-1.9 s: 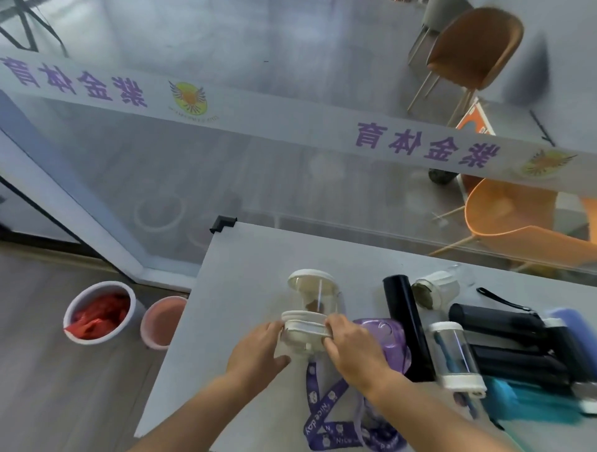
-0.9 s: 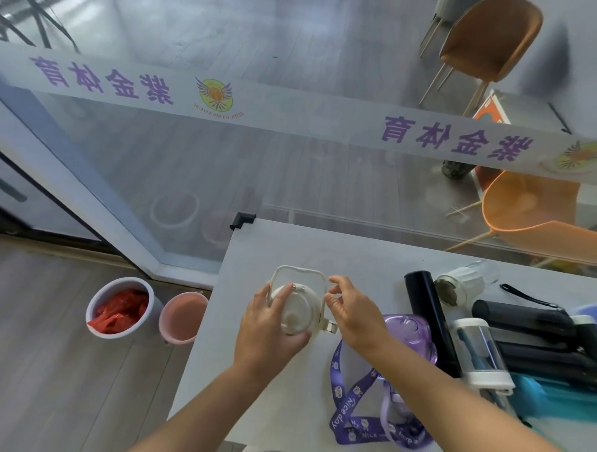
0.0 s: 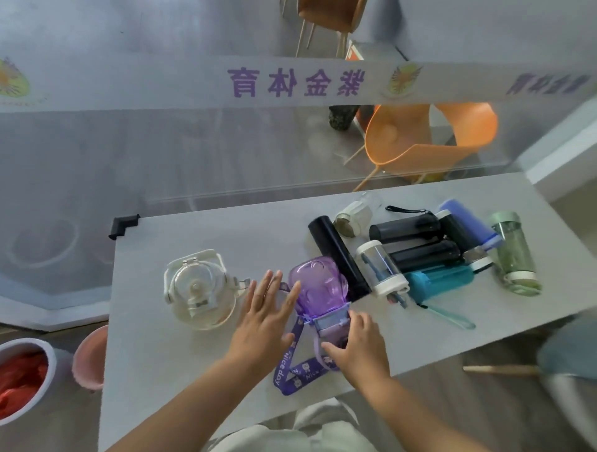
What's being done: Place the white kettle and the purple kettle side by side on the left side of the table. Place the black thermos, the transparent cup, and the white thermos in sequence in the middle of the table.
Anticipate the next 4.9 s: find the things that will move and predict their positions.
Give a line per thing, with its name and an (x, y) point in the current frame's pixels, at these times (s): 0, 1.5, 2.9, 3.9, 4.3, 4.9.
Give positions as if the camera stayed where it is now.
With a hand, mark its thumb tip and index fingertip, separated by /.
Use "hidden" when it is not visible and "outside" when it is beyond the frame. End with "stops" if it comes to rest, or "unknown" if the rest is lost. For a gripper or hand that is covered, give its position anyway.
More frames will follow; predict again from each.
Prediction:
purple kettle bottle with strap: (323, 303) (306, 295) (308, 282) stops
tall black thermos: (339, 257) (339, 257) (340, 242) (355, 238) stops
transparent cup with white ring lid: (382, 269) (382, 269) (382, 269) (378, 268) (376, 268) (365, 271)
left hand: (292, 343)/(295, 279) (288, 295)/(285, 266) (305, 240)/(294, 230) (333, 231)/(329, 218) (359, 231)/(348, 212) (387, 264)/(384, 258)
right hand: (322, 338)/(348, 307) (321, 262)/(316, 273) (355, 266)/(372, 234) (359, 248)/(366, 215) (387, 302)/(397, 268) (385, 295)/(395, 282)

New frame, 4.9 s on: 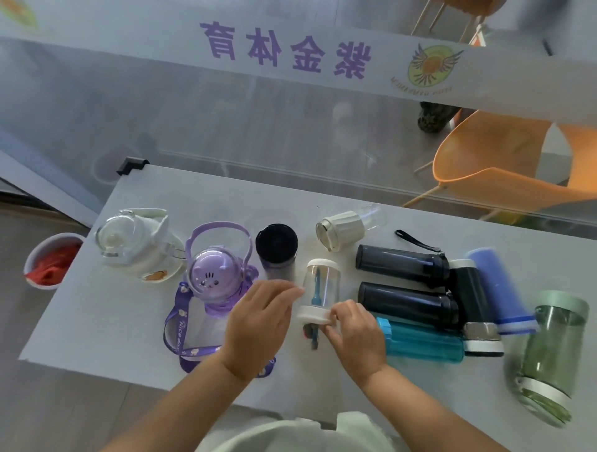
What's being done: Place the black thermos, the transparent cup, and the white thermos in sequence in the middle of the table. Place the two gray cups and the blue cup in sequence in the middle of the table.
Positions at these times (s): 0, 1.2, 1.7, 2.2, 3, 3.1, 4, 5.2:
transparent cup with white ring lid: (319, 293) (326, 308) (321, 310) stops
cream-lidded clear bottle: (347, 228) (347, 228) (343, 227) (344, 231) (333, 255) (337, 255) (327, 254) (327, 254)
gray bottle with black lid: (401, 265) (401, 265) (401, 265) (401, 265) (401, 265) (401, 265) (404, 265) (408, 250)
left hand: (294, 293)/(297, 286) (319, 314)/(309, 283) (293, 274)/(298, 255) (285, 231)/(286, 223) (286, 230)/(291, 227) (287, 230)/(295, 228) (413, 287)/(422, 278) (408, 264)/(415, 229)
right hand: (317, 328)/(333, 319) (339, 298)/(335, 289) (343, 245)/(336, 230) (348, 253)/(329, 222) (325, 273)/(341, 229) (337, 274)/(351, 227) (441, 279)/(431, 248) (449, 286)/(448, 238)

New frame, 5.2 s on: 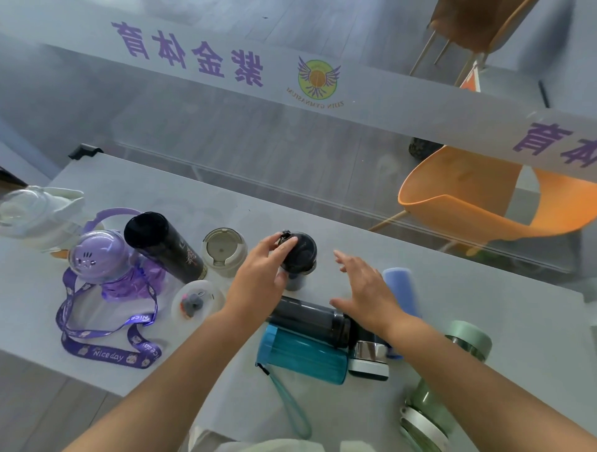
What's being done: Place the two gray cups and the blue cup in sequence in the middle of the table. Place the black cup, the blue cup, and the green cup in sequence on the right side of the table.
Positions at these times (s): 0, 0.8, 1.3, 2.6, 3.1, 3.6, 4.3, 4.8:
gray bottle with black lid: (315, 322) (313, 310) (313, 305) stops
teal bottle with strap: (303, 354) (303, 354) (309, 358) (264, 324) (251, 327) stops
black cup with silver and white bands: (369, 349) (369, 349) (369, 349) (369, 349) (348, 321) (366, 350) (355, 370) (367, 372)
left hand: (283, 269)/(292, 235) (291, 330)/(292, 294) (291, 336)/(293, 301) (241, 360)/(261, 307) (255, 362)/(263, 309) (261, 366)/(274, 320) (300, 377)/(317, 336) (328, 361)/(336, 322)
right hand: (328, 298)/(334, 250) (336, 332)/(343, 286) (299, 325)/(315, 274) (358, 382)/(376, 348) (327, 359)/(362, 362) (355, 391)/(409, 374) (334, 376)/(390, 350) (402, 358)/(418, 351)

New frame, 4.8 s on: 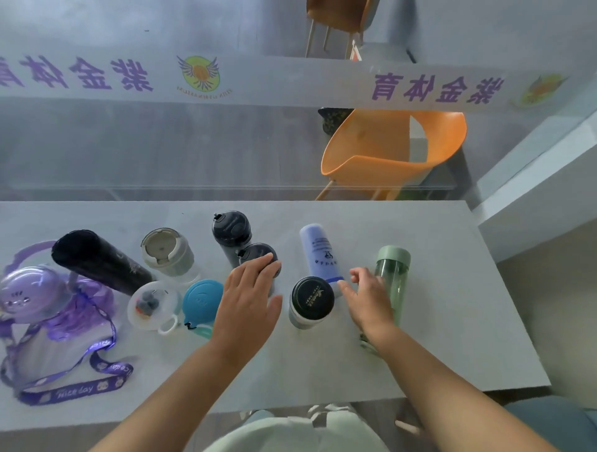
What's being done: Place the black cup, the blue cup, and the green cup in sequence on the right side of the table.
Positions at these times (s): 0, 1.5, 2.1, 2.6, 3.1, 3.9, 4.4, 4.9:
periwinkle blue cup: (322, 258) (307, 241) stops
green translucent bottle: (386, 294) (386, 294) (386, 298) (397, 272) (426, 242) (466, 221) (470, 193) (471, 195)
left hand: (277, 296)/(274, 264) (323, 263)/(313, 248) (341, 270)/(330, 256) (375, 262)/(362, 245) (389, 255)/(381, 243) (447, 234)/(446, 213) (448, 220)/(447, 205) (447, 220)/(444, 206)
right hand: (340, 281)/(352, 273) (309, 257)/(303, 224) (407, 330)/(370, 316) (399, 286)/(400, 249) (421, 258)/(439, 228) (473, 224)/(497, 196) (478, 195)/(501, 167) (479, 194)/(505, 166)

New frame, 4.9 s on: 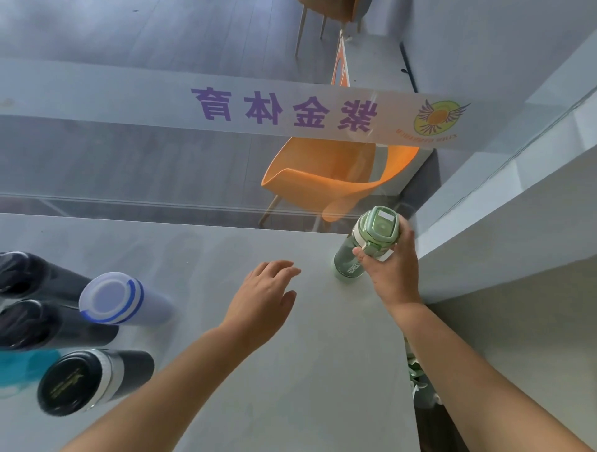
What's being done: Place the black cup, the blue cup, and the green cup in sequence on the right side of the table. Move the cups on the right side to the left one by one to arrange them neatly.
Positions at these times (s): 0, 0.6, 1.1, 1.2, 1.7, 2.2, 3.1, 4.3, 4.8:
black cup with silver and white bands: (93, 378) (93, 378) (93, 378) (93, 378) (86, 381) (164, 307) (260, 239) (274, 238) (272, 237)
periwinkle blue cup: (122, 301) (122, 301) (117, 295) (122, 295) (208, 289) (273, 282) (300, 247) (307, 246) (306, 245)
left hand: (292, 286)/(298, 264) (178, 303)/(186, 276) (23, 333)/(27, 293) (31, 345)/(33, 303) (52, 427)/(89, 342) (153, 328)/(162, 285) (261, 245)/(259, 210) (284, 245)/(277, 207) (284, 245)/(275, 200)
right hand: (353, 250)/(391, 215) (269, 282)/(307, 246) (63, 321)/(82, 269) (71, 323)/(86, 270) (173, 304)/(197, 261) (248, 295)/(280, 257) (296, 256)/(301, 213) (309, 253)/(308, 210) (308, 254)/(306, 207)

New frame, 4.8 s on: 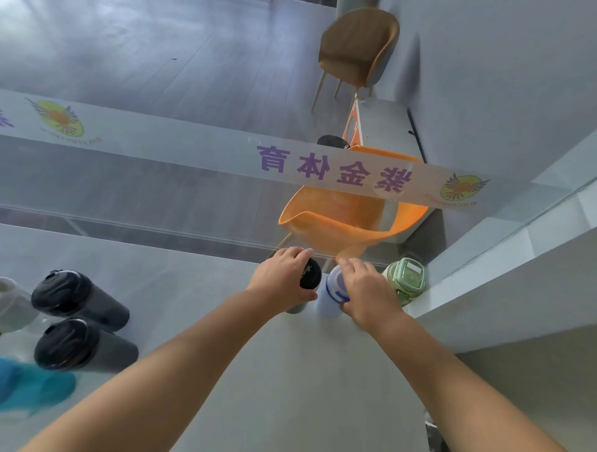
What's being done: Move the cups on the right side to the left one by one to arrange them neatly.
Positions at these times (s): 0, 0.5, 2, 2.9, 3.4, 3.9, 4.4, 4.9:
gray bottle with black lid: (78, 299) (78, 299) (185, 273) (178, 265) (182, 274) (207, 269) stops
gray bottle with black lid: (84, 347) (84, 347) (224, 283) (255, 276) (247, 276) stops
black cup with silver and white bands: (306, 279) (276, 275) stops
left hand: (320, 288)/(313, 245) (114, 303)/(108, 263) (178, 287)/(194, 243) (249, 281)/(273, 251) (182, 290)/(196, 244) (204, 277)/(222, 240) (203, 275)/(222, 240) (194, 282)/(214, 227)
right hand: (339, 298)/(340, 254) (197, 302)/(200, 267) (204, 288)/(242, 252) (258, 329)/(280, 301) (249, 326)/(268, 299) (249, 316)/(251, 300) (249, 293)/(252, 256) (243, 293)/(256, 248)

